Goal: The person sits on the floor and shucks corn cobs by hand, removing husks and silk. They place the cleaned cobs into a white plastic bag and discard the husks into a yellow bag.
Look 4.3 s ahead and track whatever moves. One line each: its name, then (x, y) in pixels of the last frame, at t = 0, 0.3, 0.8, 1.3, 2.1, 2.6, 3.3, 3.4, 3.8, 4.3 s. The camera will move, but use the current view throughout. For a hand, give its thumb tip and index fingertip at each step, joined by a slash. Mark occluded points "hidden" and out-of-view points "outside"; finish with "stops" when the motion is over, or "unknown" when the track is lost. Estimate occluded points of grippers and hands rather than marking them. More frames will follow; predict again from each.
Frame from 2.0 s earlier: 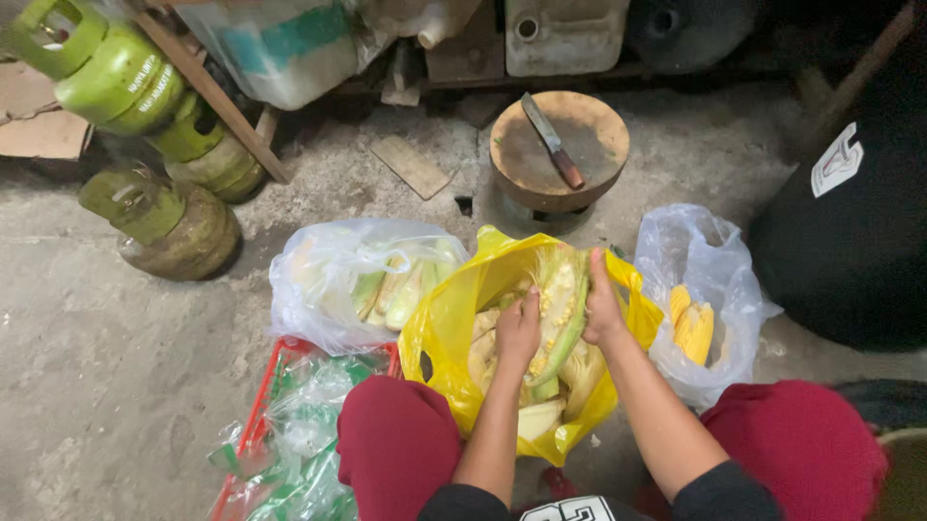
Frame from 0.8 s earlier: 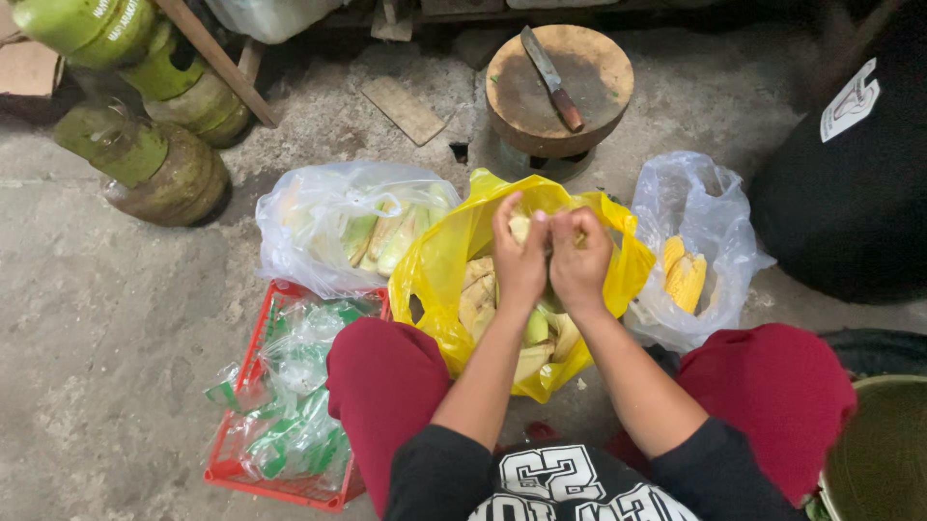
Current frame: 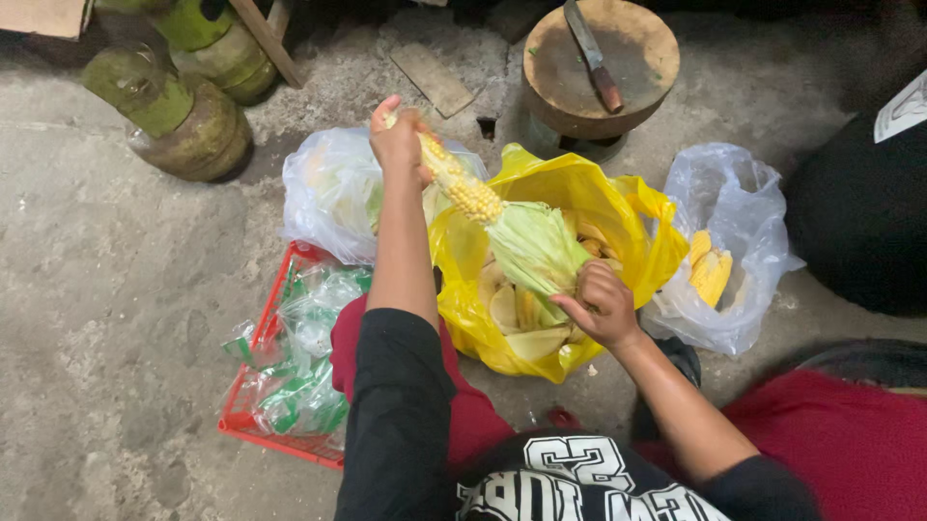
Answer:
pale yellow corn cob: (449, 174) (500, 189) (585, 231) (553, 219) (520, 193) (511, 210) (517, 200) (518, 201) (531, 205) (546, 218)
green corn husk: (540, 253) (521, 275) (517, 273) (555, 292) (574, 298) (579, 297) (600, 273) (588, 279) stops
left hand: (415, 111)/(397, 98) (510, 162)/(495, 139) (600, 208)/(598, 178) (561, 172)/(553, 147) (548, 209)/(543, 205) (532, 220)/(534, 225) (533, 221)/(535, 216) (536, 223)/(540, 212) (546, 220)/(538, 197) (532, 210)/(530, 206)
right hand: (551, 300)/(585, 303) (522, 315)/(528, 298) (512, 264)/(538, 236) (538, 257)/(557, 238) (531, 262)/(559, 241) (525, 278)/(542, 260) (558, 245)/(571, 215) (577, 214)/(570, 210) (561, 234)/(552, 234) (635, 221)/(627, 223)

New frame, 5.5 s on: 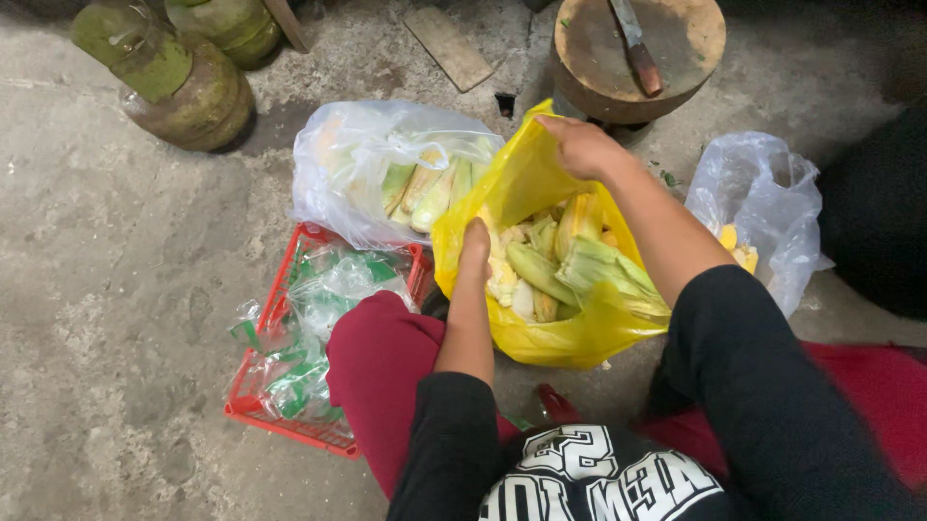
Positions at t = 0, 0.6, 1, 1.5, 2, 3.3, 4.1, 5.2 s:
pale yellow corn cob: (497, 263) (569, 227) (529, 213) (525, 218) (545, 225) (599, 197) (543, 204) (560, 202)
yellow plastic bag: (550, 249) (571, 256) stops
left hand: (479, 217)/(491, 217) (565, 218)/(569, 194) (537, 195)/(521, 177) (519, 195)/(505, 171) (500, 189)/(538, 193) (566, 249)/(535, 204) (554, 229)/(549, 202) (553, 227)/(558, 210)
right hand: (562, 151)/(541, 121) (566, 232)/(583, 194) (567, 251)/(569, 247) (565, 257)/(563, 223) (558, 267)/(569, 221) (608, 230)/(618, 204) (601, 213)/(603, 214) (576, 245)/(593, 201)

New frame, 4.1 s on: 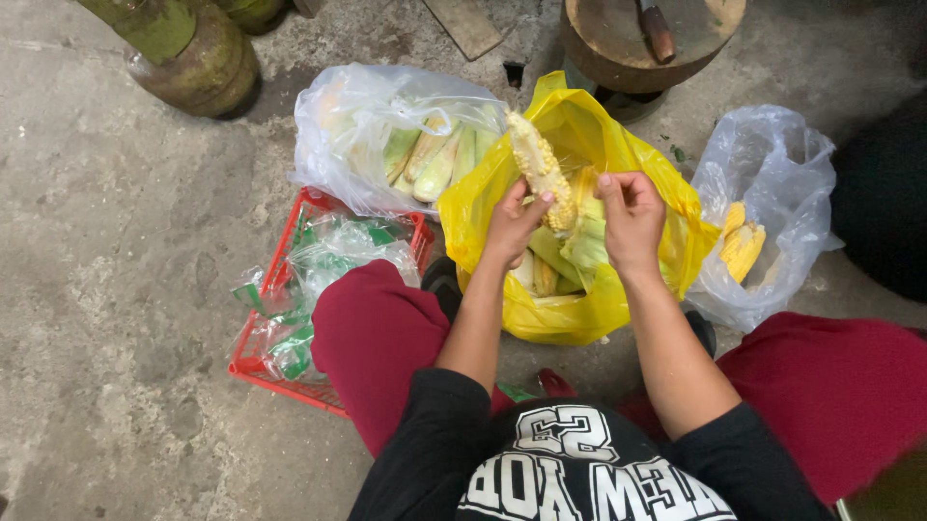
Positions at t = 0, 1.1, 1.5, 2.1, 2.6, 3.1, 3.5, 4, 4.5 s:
pale yellow corn cob: (542, 171) (558, 167) (581, 159) (569, 155) (608, 140) (575, 156) (599, 140) (561, 161) (577, 155)
left hand: (551, 196)/(548, 169) (551, 194)/(557, 178) (554, 185)/(557, 182) (558, 185)/(560, 186) (537, 232)/(533, 189) (568, 183)/(572, 181) (548, 230)/(547, 216) (540, 176)/(545, 169) (560, 217)/(546, 214)
right hand: (600, 179)/(602, 181) (573, 211)/(591, 166) (587, 199)/(615, 157) (579, 208)/(608, 167) (634, 184)/(654, 149) (616, 193)/(623, 157) (641, 183)/(648, 151) (602, 198)/(609, 163) (615, 193)/(625, 159)

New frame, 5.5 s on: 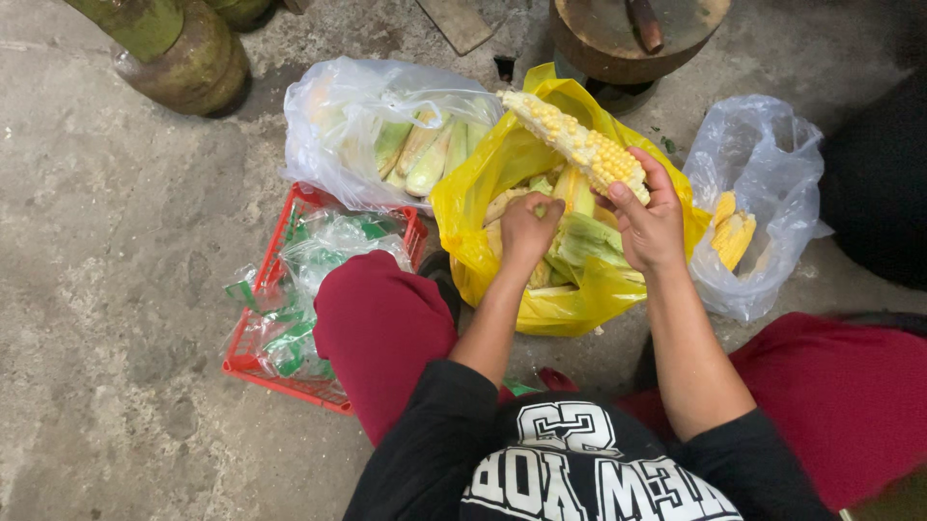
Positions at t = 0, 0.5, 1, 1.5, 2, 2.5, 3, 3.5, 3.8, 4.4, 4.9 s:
pale yellow corn cob: (578, 146) (554, 148) (549, 159) (559, 179) (562, 186) (571, 196) (567, 204) (568, 199) (564, 193) (565, 182) (568, 190)
left hand: (565, 197)/(553, 199) (577, 196)/(569, 176) (575, 200)/(560, 175) (568, 213)/(559, 182) (566, 220)/(558, 182) (568, 228)/(564, 195) (558, 226)/(556, 191) (552, 214)/(551, 182) (536, 210)/(539, 177) (547, 212)/(537, 177) (558, 215)/(548, 178)
right hand: (617, 187)/(630, 150) (586, 179)/(598, 161) (578, 179)/(597, 164) (587, 173)/(607, 166) (600, 172)/(604, 171) (594, 176)/(590, 165) (603, 181)/(600, 180) (608, 185)/(616, 187) (605, 193)/(609, 181) (591, 195)/(605, 193) (618, 176)/(619, 171)

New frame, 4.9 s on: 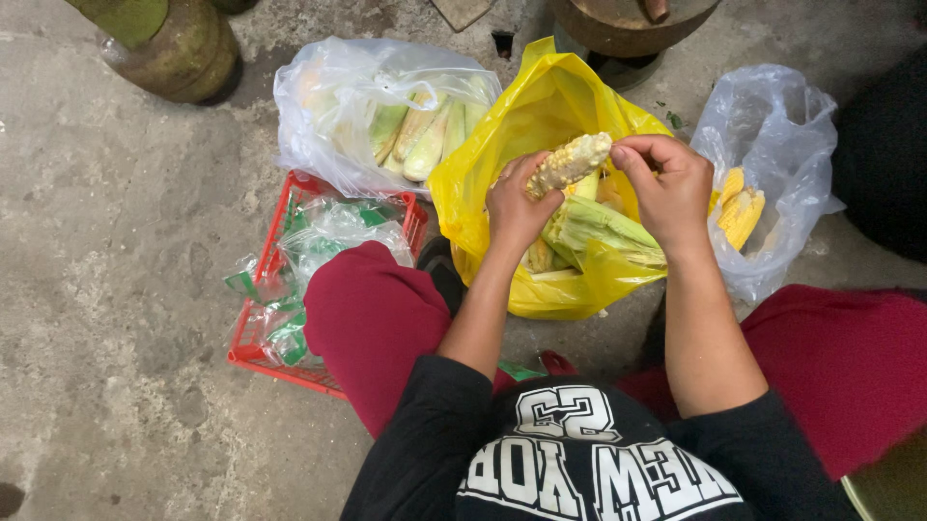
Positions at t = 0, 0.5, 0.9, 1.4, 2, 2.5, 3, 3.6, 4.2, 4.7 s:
pale yellow corn cob: (566, 165) (568, 153) (565, 145) (563, 143) (521, 134) (508, 141) (524, 144) (507, 150) (512, 141) (519, 144)
left hand: (556, 192)/(545, 154) (562, 191)/(547, 153) (572, 186)/(552, 150) (581, 184)/(550, 158) (543, 161)/(531, 144) (539, 155)/(511, 140) (556, 160)/(524, 140) (530, 152)/(513, 146) (527, 158)/(518, 135) (530, 172)/(518, 126)
right hand: (618, 149)/(619, 144) (600, 157)/(609, 152) (592, 160)/(598, 155) (575, 171)/(589, 167) (576, 190)/(601, 170) (593, 178)/(603, 180) (593, 166)/(602, 169) (596, 160)/(600, 163) (588, 173)/(595, 151) (591, 173)/(603, 155)

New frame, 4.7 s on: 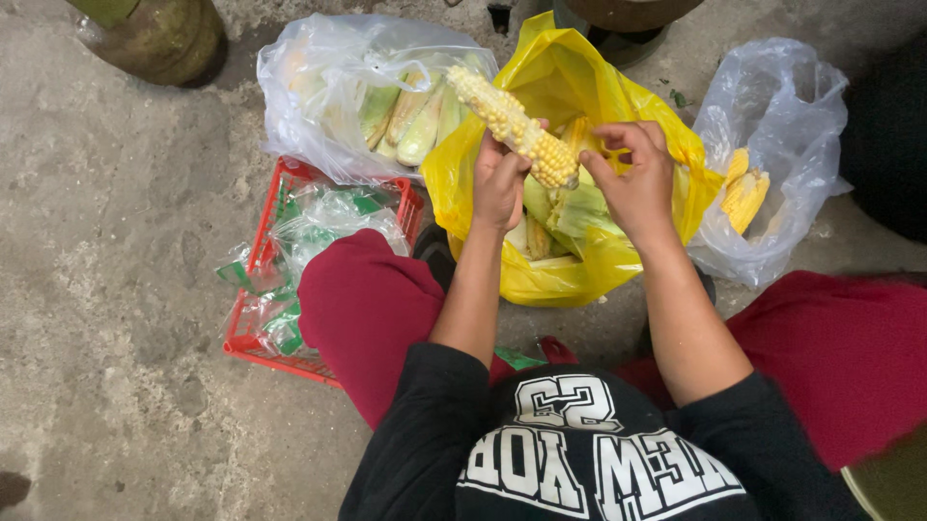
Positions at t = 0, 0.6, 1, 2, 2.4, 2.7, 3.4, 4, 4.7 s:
pale yellow corn cob: (514, 127) (518, 141) (544, 153) (537, 157) (542, 162) (553, 166) (555, 182) (550, 183) (545, 176)
left hand: (526, 156)/(513, 108) (529, 161)/(517, 100) (554, 179)/(555, 117) (528, 173)/(539, 116) (530, 175)/(547, 124) (545, 181)/(566, 135) (539, 187)/(578, 145) (529, 183)/(575, 137) (524, 176)/(557, 117)
right hand: (589, 155)/(601, 137) (596, 152)/(602, 134) (569, 159)/(573, 150) (562, 174)/(569, 157) (588, 153)/(603, 162) (579, 148)/(584, 128) (603, 134)/(607, 145) (595, 142)/(606, 146) (586, 186)/(605, 171)

